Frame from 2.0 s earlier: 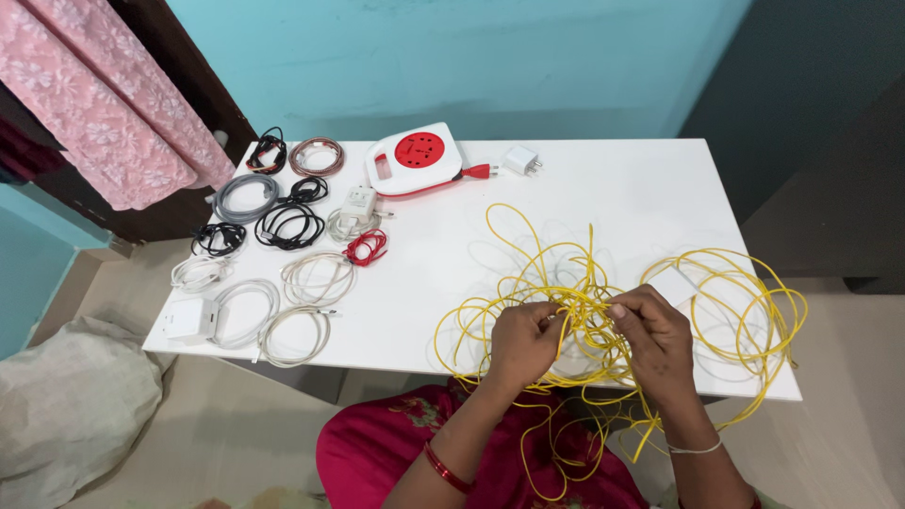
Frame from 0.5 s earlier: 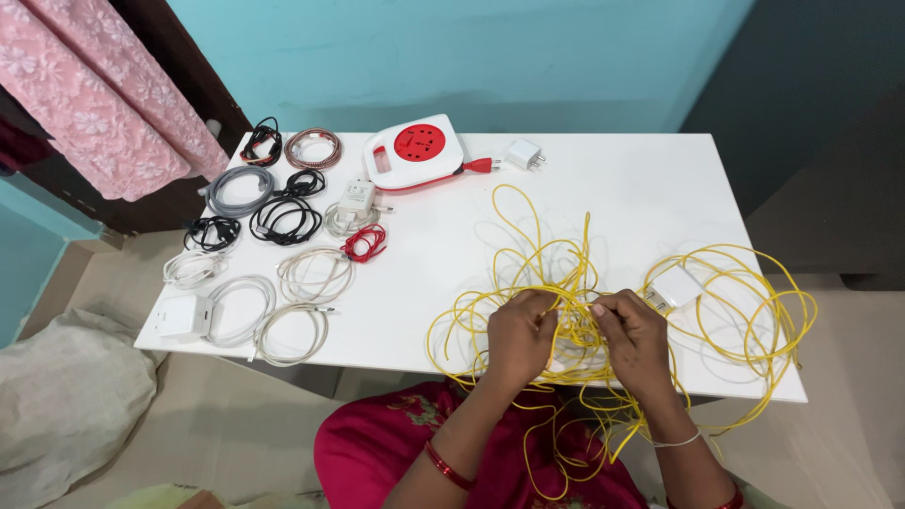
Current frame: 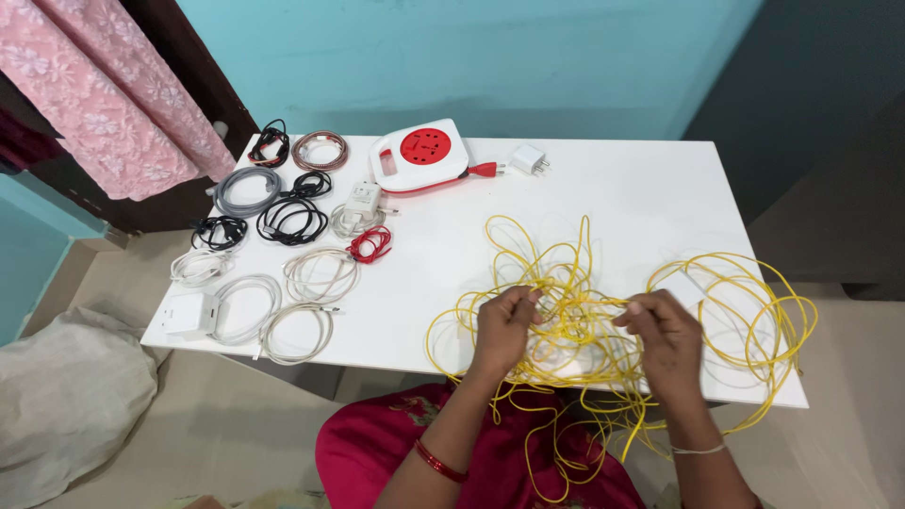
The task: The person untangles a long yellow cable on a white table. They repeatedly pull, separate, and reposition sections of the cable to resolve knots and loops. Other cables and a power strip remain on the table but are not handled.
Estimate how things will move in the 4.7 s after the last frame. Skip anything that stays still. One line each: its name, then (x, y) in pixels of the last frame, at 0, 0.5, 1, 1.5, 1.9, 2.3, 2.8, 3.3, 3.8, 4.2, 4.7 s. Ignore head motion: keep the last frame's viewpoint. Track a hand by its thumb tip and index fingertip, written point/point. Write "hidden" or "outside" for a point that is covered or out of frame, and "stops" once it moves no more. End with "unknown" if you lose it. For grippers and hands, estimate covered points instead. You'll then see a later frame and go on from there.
left hand: (537, 294)/(543, 297) (511, 287)/(505, 278) (552, 306)/(547, 302) (545, 323)/(558, 297) (513, 284)/(512, 284) (558, 313)/(545, 326) (577, 301)/(547, 332) (577, 306)/(559, 327) (547, 292)/(540, 285) (529, 301)/(532, 294) (560, 305)/(555, 301)
right hand: (628, 304)/(622, 309) (640, 305)/(632, 308) (598, 318)/(598, 322) (622, 310)/(620, 318) (609, 321)/(609, 326) (617, 311)/(614, 316) (627, 306)/(620, 311) (631, 309)/(625, 312) (620, 312)/(618, 317) (681, 291)/(676, 295) (659, 297)/(669, 278)

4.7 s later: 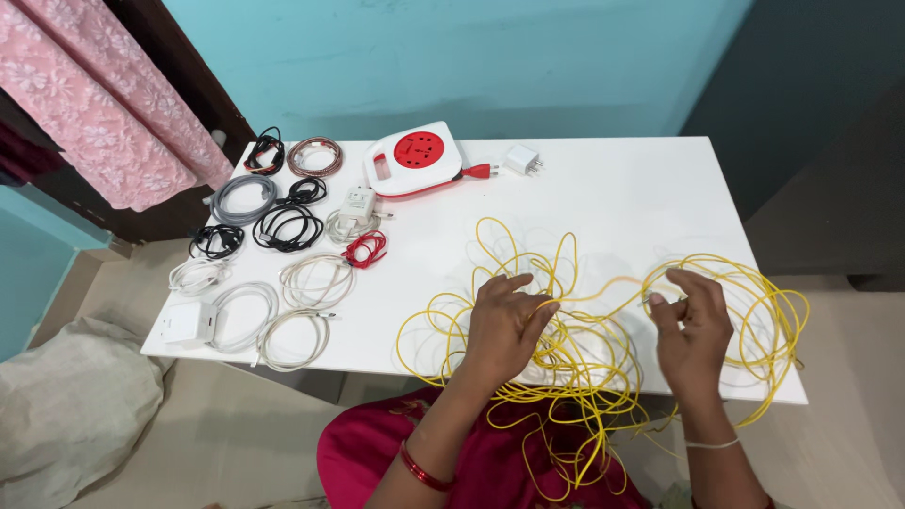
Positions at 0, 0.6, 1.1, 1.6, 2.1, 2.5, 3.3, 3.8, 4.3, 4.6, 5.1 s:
long yellow cable: (573, 336) (551, 330) (555, 334) (575, 322) (601, 313) (597, 334) (598, 299) (583, 314) (569, 318) (576, 323) (583, 306)
left hand: (554, 306)/(549, 302) (546, 288)/(546, 299) (560, 308)/(547, 276) (483, 277)/(473, 299) (489, 273)/(471, 245) (586, 314)/(581, 303) (417, 261)/(419, 276) (556, 303)/(551, 271) (541, 304)/(541, 264) (555, 327)/(569, 300) (528, 305)/(519, 297)
right hand: (653, 295)/(663, 277) (539, 323)/(541, 311) (554, 307)/(554, 304) (634, 287)/(633, 295) (660, 286)/(657, 289) (618, 305)/(613, 312) (786, 282)/(770, 300) (640, 293)/(637, 294) (598, 306)/(595, 307) (601, 301)/(598, 304) (679, 280)/(683, 284)

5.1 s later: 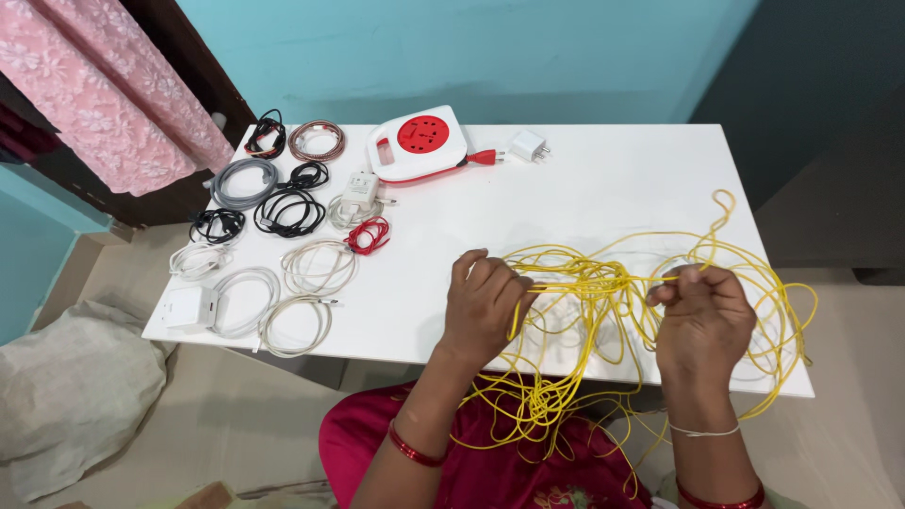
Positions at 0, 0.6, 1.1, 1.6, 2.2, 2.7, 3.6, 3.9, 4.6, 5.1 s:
long yellow cable: (591, 297) (557, 302) (562, 308) (558, 316) (556, 303) (547, 307) (540, 311) (536, 306) (534, 309) (570, 339)
left hand: (534, 295)/(525, 286) (512, 298)/(494, 244) (530, 329)/(539, 297) (540, 332)/(532, 321) (529, 307)/(529, 298) (533, 319)/(535, 294) (525, 305)/(523, 301) (524, 308)/(523, 301) (514, 296)/(515, 290) (563, 318)/(566, 281)
right hand: (690, 271)/(694, 275) (608, 281)/(608, 280) (598, 290)/(598, 288) (591, 303)/(595, 301) (586, 305)/(590, 300) (568, 301)/(570, 294) (552, 317)/(557, 308) (536, 318)/(539, 306) (543, 325)/(555, 315) (577, 310)/(574, 300)

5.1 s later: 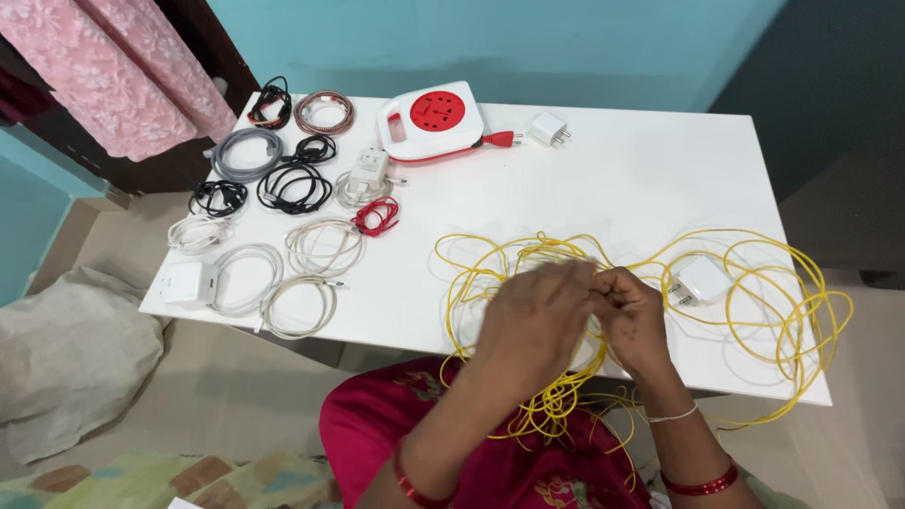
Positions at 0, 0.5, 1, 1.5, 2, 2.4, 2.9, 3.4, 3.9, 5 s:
long yellow cable: (583, 332) (582, 321) (579, 305) (573, 309) (582, 305) (574, 310) (583, 304) (574, 305) (582, 304) (566, 285)
left hand: (584, 313)/(590, 276) (584, 309)/(593, 283) (573, 303)/(567, 278) (567, 287)/(572, 271) (561, 287)/(568, 272) (567, 298)/(570, 286) (561, 284)/(559, 268) (562, 291)/(563, 274) (547, 283)/(549, 267) (539, 283)/(540, 266)
right hand: (591, 303)/(589, 293) (580, 304)/(580, 266) (617, 294)/(608, 279) (577, 292)/(576, 281) (607, 285)/(608, 271) (586, 299)/(575, 282) (618, 285)/(616, 274) (587, 302)/(581, 292) (636, 287)/(644, 268) (545, 318)/(537, 306)

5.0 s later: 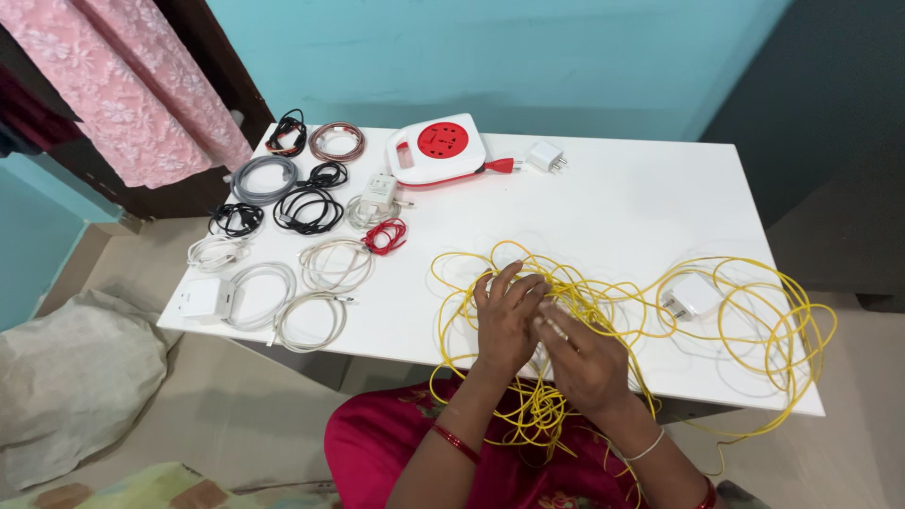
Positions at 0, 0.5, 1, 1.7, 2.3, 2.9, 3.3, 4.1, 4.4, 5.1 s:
long yellow cable: (568, 304) (555, 310) (554, 312) (555, 303) (550, 317) (548, 318) (550, 316) (548, 320) (565, 323) (547, 323)
right hand: (549, 335)/(541, 323) (554, 313)/(547, 295) (572, 304)/(565, 297) (549, 325)/(544, 314) (560, 307)/(559, 300) (550, 314)/(554, 302) (553, 312)/(554, 305) (549, 314)/(550, 303) (588, 306)/(589, 305) (548, 314)/(557, 306)

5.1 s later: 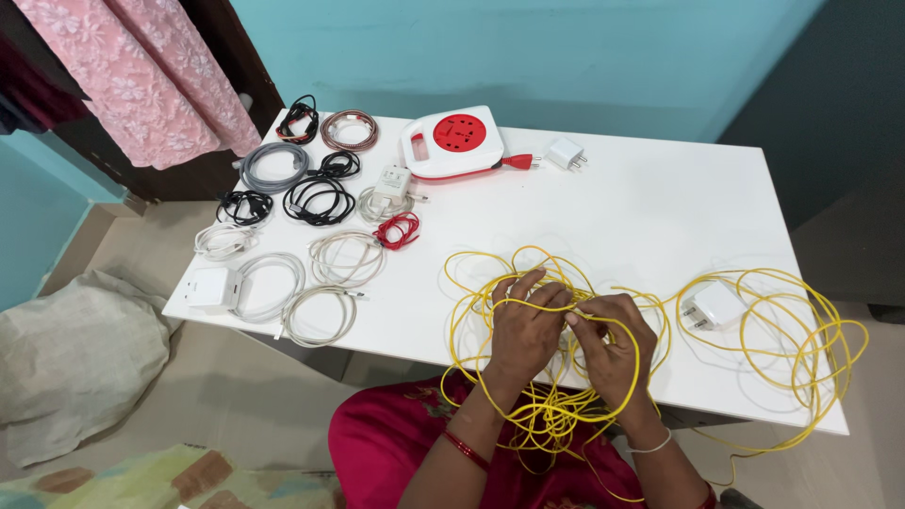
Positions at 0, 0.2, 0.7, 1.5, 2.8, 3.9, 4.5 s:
right hand: (570, 316)/(579, 308) (568, 314)/(580, 309) (614, 315)/(617, 311) (562, 320)/(569, 305) (567, 318)/(574, 311) (578, 318)/(586, 313) (580, 317)/(585, 314)

